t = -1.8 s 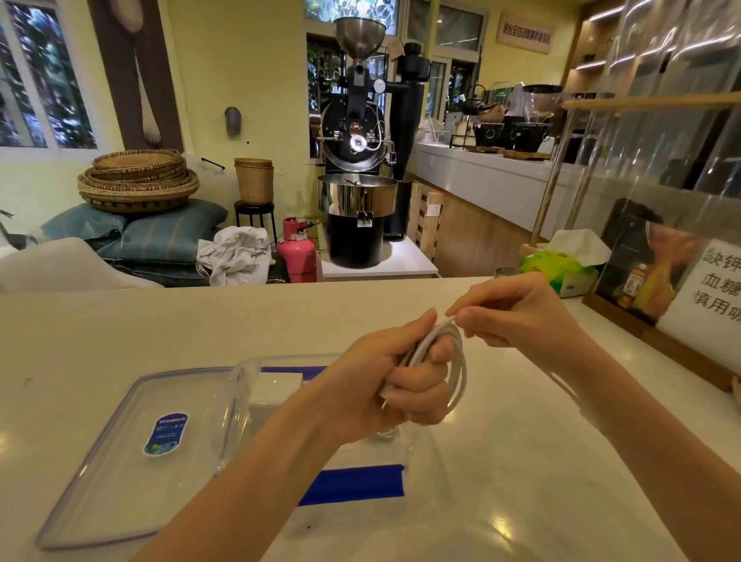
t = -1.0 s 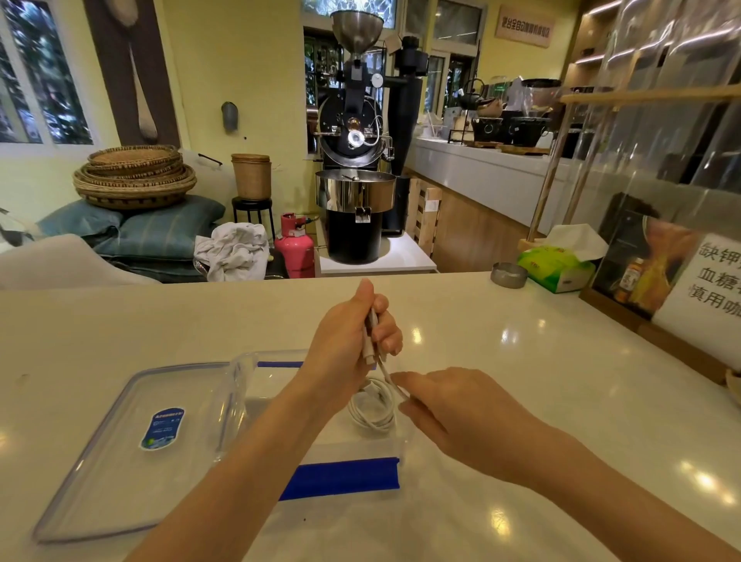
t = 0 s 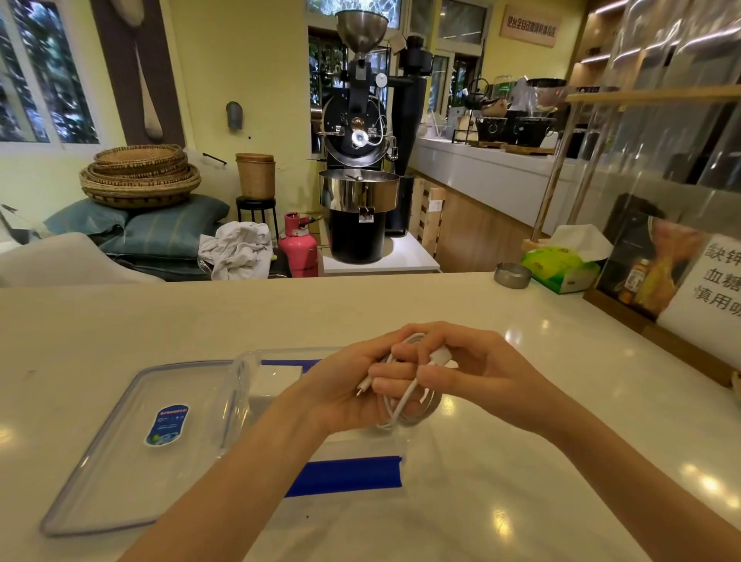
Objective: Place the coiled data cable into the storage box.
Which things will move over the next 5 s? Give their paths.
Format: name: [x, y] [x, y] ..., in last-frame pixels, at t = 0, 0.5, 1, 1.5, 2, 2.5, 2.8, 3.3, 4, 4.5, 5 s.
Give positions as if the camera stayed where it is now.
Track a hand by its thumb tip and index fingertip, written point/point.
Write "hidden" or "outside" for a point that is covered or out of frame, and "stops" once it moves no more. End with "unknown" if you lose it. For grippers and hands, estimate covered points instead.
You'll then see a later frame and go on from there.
white coiled data cable: [411, 382] [411, 376] [426, 341] [415, 346] [408, 344] [406, 352] [404, 348] [406, 356] [424, 364] [419, 373] [406, 374]
left hand: [421, 326]/[420, 352] [417, 327]/[431, 361] [404, 341]/[415, 322] [391, 334]/[406, 334] [382, 333]/[398, 336] [383, 337]/[396, 337] [381, 338]/[395, 341] [387, 345]/[394, 337] [408, 357]/[412, 343] [399, 346]/[418, 357] [390, 348]/[403, 356]
right hand: [414, 368]/[404, 363] [414, 374]/[415, 369] [433, 332]/[433, 329] [435, 328]/[422, 332] [436, 326]/[419, 308] [427, 347]/[418, 318] [441, 330]/[423, 330] [416, 347]/[420, 313] [420, 339]/[430, 314] [414, 346]/[430, 322] [429, 333]/[426, 334]

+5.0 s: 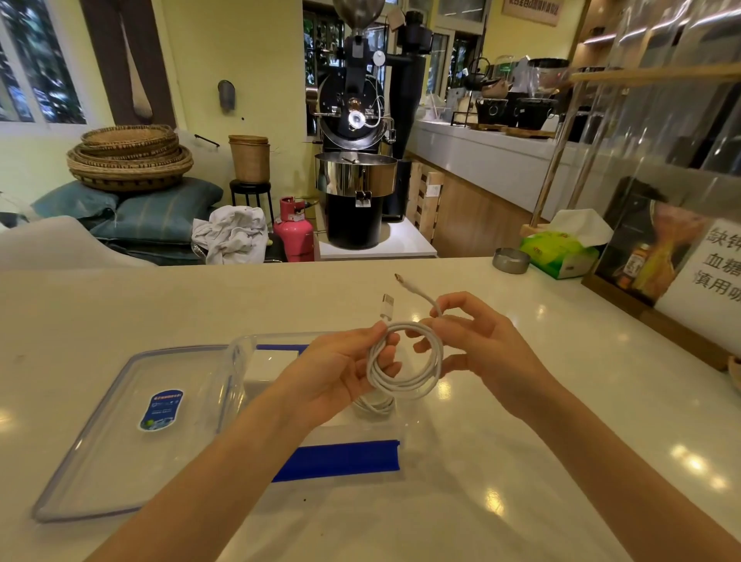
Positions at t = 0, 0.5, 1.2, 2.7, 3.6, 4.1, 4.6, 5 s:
white coiled data cable: [405, 358] [406, 366] [410, 361] [320, 367] [327, 409] stops
left hand: [388, 332]/[402, 340] [389, 330]/[401, 333] [391, 328]/[402, 328] [304, 338]/[313, 348] [305, 386]/[311, 390] [310, 391]/[314, 388] [245, 371]/[254, 362] [96, 428]/[81, 413]
right hand: [430, 317]/[425, 317] [425, 332]/[412, 348] [408, 334]/[436, 353] [338, 351]/[331, 342] [337, 396]/[336, 386] [332, 396]/[332, 394] [284, 323]/[279, 324] [223, 333]/[231, 333]

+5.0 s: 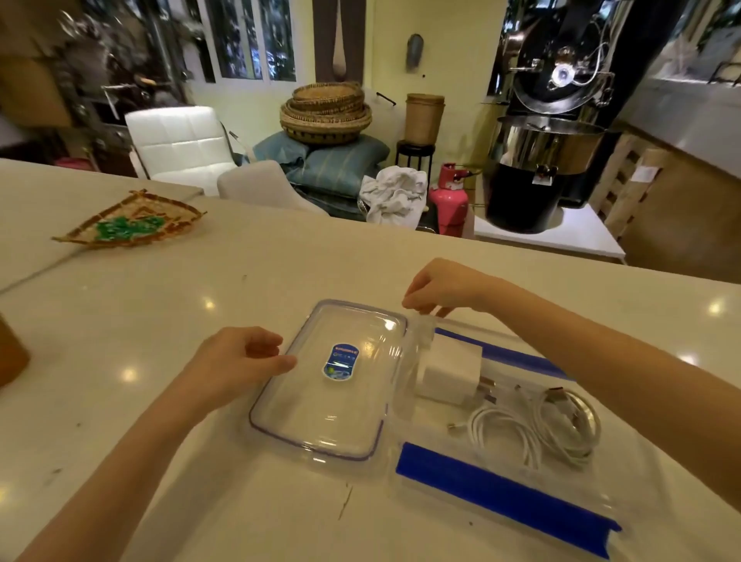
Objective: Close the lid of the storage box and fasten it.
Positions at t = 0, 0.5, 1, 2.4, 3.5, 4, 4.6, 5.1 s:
clear plastic lid with blue label: [336, 373] [335, 374] [330, 361] [611, 335] [526, 394] stops
left hand: [295, 361]/[284, 342] [291, 369]/[282, 361] [275, 355]/[276, 340] [464, 306]/[462, 292] [422, 342]/[409, 340] [422, 348]/[406, 344] [532, 475]/[522, 452] [494, 524]/[527, 427]
right hand: [400, 302]/[405, 304] [385, 324]/[401, 317] [384, 300]/[395, 297] [738, 390]/[706, 376] [621, 379]/[615, 380] [613, 383]/[618, 386] [509, 331]/[506, 347] [511, 328]/[502, 325]

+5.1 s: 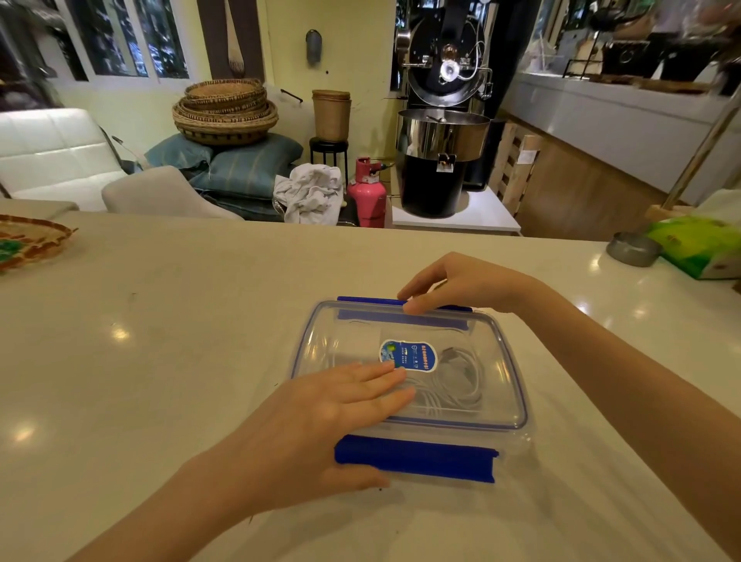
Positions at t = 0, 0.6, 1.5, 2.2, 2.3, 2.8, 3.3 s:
left hand: [392, 482]/[414, 388] [380, 504]/[421, 398] [375, 301]/[375, 297] [379, 345]/[381, 321] [363, 409]/[368, 378] [342, 469]/[354, 395] [340, 455]/[349, 390]
right hand: [402, 303]/[396, 302] [402, 304]/[395, 298] [435, 309]/[427, 307] [465, 317]/[453, 295] [478, 389]/[463, 353] [471, 488]/[472, 397] [471, 472]/[472, 397]

